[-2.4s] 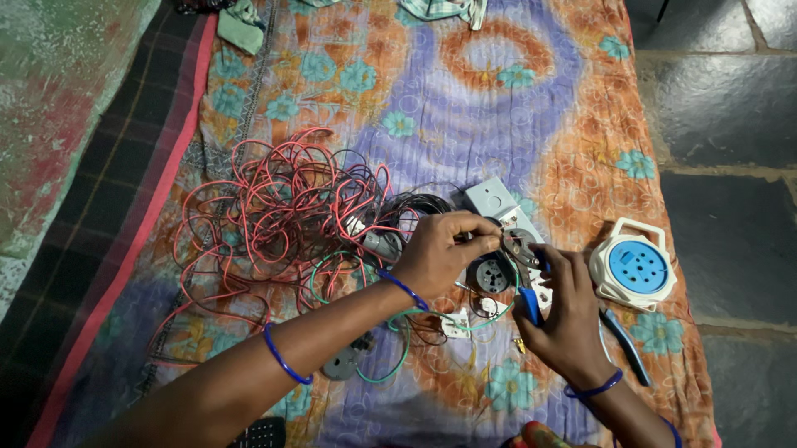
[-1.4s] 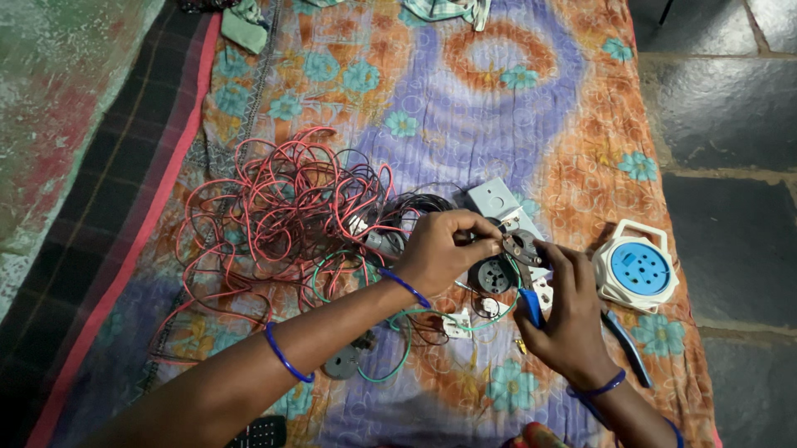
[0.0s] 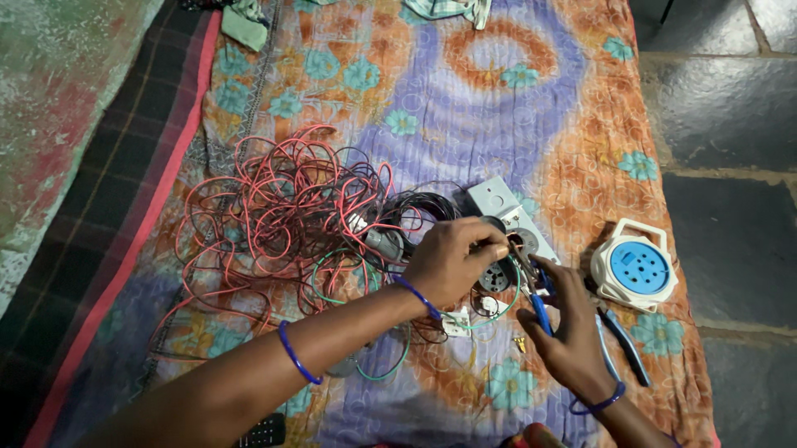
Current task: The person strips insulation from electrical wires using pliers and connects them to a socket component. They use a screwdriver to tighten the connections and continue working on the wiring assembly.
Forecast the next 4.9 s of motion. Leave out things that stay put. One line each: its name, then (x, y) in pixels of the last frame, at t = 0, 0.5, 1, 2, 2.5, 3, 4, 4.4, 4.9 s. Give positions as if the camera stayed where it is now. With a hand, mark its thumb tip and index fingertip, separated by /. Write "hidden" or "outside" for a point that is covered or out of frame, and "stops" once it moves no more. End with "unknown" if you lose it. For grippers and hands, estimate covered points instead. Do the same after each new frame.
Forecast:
blue-handled wire stripper pliers: (533, 281) (530, 281) (536, 283) (537, 285) (553, 279) (556, 301) (560, 271) (561, 269) (564, 265)
left hand: (507, 250)/(503, 244) (508, 250)/(505, 247) (508, 251)/(509, 250) (513, 256)/(515, 251) (507, 252)/(507, 248) (487, 247)/(507, 249) (488, 253)/(499, 241) (494, 250)/(503, 238) (487, 246)/(501, 232)
right hand: (518, 313)/(534, 259) (549, 326)/(527, 279) (523, 310)/(538, 257) (562, 341)/(516, 289) (546, 308)/(578, 256) (558, 336)/(555, 271) (554, 305)/(582, 232) (562, 298)/(588, 232) (579, 295)/(591, 223)

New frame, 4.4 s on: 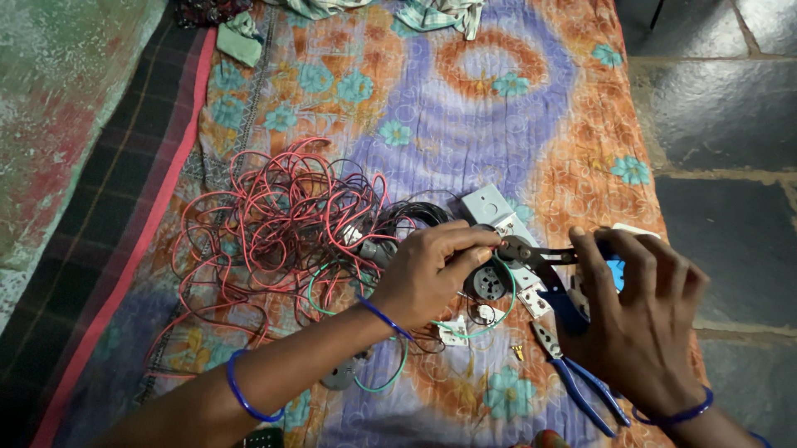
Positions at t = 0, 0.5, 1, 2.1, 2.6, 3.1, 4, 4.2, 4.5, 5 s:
right hand: (556, 301)/(577, 234) (573, 297)/(581, 226) (575, 292)/(584, 230) (558, 295)/(570, 236) (555, 301)/(579, 237) (553, 303)/(578, 235) (577, 309)/(574, 244) (562, 311)/(574, 242) (558, 311)/(581, 231) (563, 302)/(586, 230)

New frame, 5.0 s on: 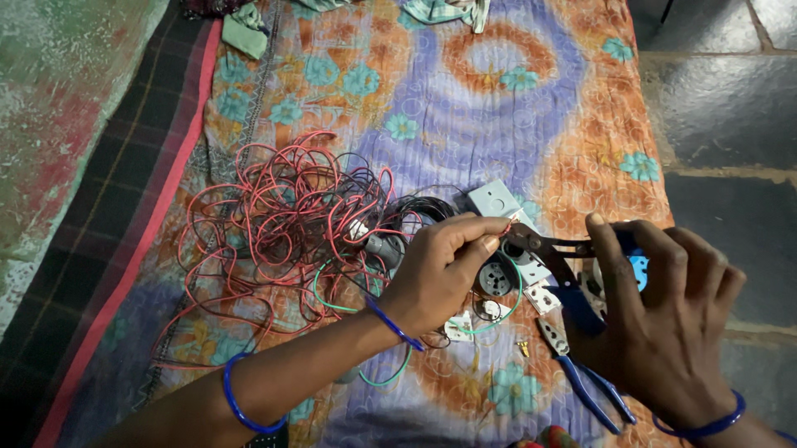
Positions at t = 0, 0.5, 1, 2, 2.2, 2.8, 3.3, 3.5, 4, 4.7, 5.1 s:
blue-handled wire stripper pliers: (562, 261) (558, 267) (550, 273) (557, 273) (559, 272) (553, 279) (547, 282) (548, 282) (549, 281) (559, 279) (561, 280)
short red wire piece: (504, 231) (500, 236) (491, 241) (498, 238) (500, 240) (498, 247) (489, 252) (489, 253) (492, 253) (497, 244) (503, 246)
left hand: (495, 241)/(507, 227) (488, 250)/(502, 232) (479, 255)/(491, 235) (487, 250)/(502, 235) (487, 252)/(500, 238) (482, 262)/(494, 247) (480, 261)/(493, 246) (478, 263)/(490, 246) (477, 262)/(491, 249) (486, 257)/(496, 241) (488, 263)/(509, 253)
right hand: (570, 300)/(596, 227) (568, 301)/(585, 234) (579, 301)/(573, 241) (570, 302)/(589, 233) (568, 297)/(590, 234) (570, 296)/(584, 245) (571, 307)/(577, 252) (570, 307)/(575, 253) (568, 304)/(580, 251) (569, 319)/(575, 260) (565, 335)/(558, 267)

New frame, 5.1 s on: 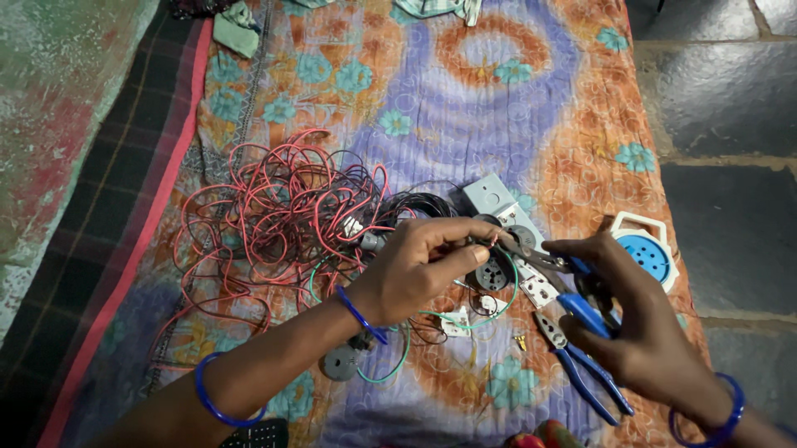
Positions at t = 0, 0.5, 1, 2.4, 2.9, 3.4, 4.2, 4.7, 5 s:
blue-handled wire stripper pliers: (554, 271) (550, 269) (552, 269) (566, 283) (564, 287) (579, 279) (556, 272) (561, 275) (562, 277)
short red wire piece: (494, 239) (493, 237) (494, 239) (505, 255) (507, 252) (483, 224) (490, 245) (496, 251) (495, 251)
left hand: (480, 256)/(501, 245) (482, 249)/(491, 236) (479, 253)/(488, 241) (478, 261)/(498, 255) (483, 259)/(501, 250) (462, 228)/(471, 222) (482, 250)/(487, 245) (487, 258)/(487, 253) (487, 260)/(488, 256)
right hand: (559, 326)/(552, 259) (558, 303)/(584, 231) (557, 297)/(588, 230) (581, 326)/(557, 270) (591, 336)/(554, 299) (592, 321)/(567, 290) (571, 296)/(590, 232) (574, 300)/(592, 237) (574, 301)/(592, 240)

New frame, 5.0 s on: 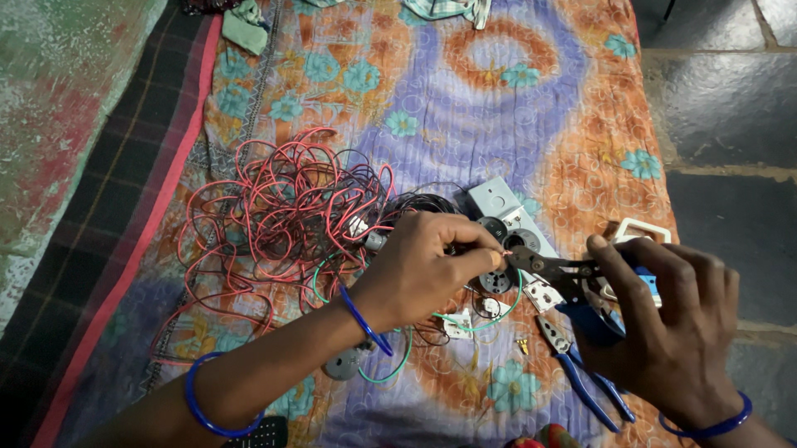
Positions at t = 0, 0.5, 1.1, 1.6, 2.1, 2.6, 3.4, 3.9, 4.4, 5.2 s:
blue-handled wire stripper pliers: (568, 280) (570, 282) (567, 283) (575, 284) (579, 285) (572, 285) (582, 298) (584, 292) (579, 279) (573, 274)
short red wire piece: (503, 253) (505, 254) (505, 256) (509, 255) (517, 256) (514, 260) (521, 265) (521, 263) (513, 252) (512, 249)
left hand: (496, 260)/(496, 258) (497, 260)/(500, 255) (490, 262)/(497, 255) (497, 259)/(502, 255) (497, 260)/(505, 255) (494, 268)/(500, 259) (481, 275)/(506, 265) (505, 270)/(509, 263) (497, 259)/(499, 272) (504, 256)/(510, 274)
right hand: (579, 304)/(600, 244) (587, 300)/(599, 248) (586, 297)/(598, 243) (603, 298)/(603, 255) (587, 327)/(569, 265) (590, 323)/(591, 243) (616, 349)/(573, 283) (579, 336)/(565, 264) (588, 298)/(608, 232) (588, 290)/(605, 237)

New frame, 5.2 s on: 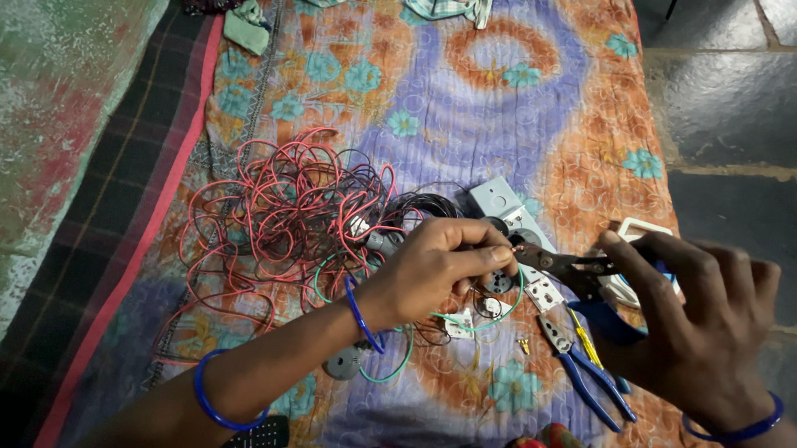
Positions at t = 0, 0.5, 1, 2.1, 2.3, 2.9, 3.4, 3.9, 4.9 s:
blue-handled wire stripper pliers: (578, 277) (579, 282) (582, 292) (505, 390) (484, 415) (540, 397) stops
short red wire piece: (514, 249) (517, 253) (523, 256) (508, 197) (539, 177) (518, 228) (520, 227) (530, 229) (537, 234)
yellow screwdriver: (585, 341) (585, 341) (585, 341) (585, 341) (585, 341) (588, 307) (590, 280) (565, 266) (572, 271)
left hand: (506, 256)/(512, 274) (512, 260)/(516, 262) (516, 260)/(515, 254) (505, 198)/(501, 198) (533, 176)/(535, 176) (519, 231)/(520, 221) (519, 234)/(522, 224) (530, 241)/(539, 227) (534, 241)/(538, 227)
right hand: (591, 290)/(608, 236) (602, 302)/(604, 254) (598, 332)/(581, 280) (522, 397)/(511, 351) (481, 404)/(470, 357) (558, 319)/(575, 299) (576, 289)/(578, 287) (549, 268)/(543, 270) (549, 275)/(550, 281)

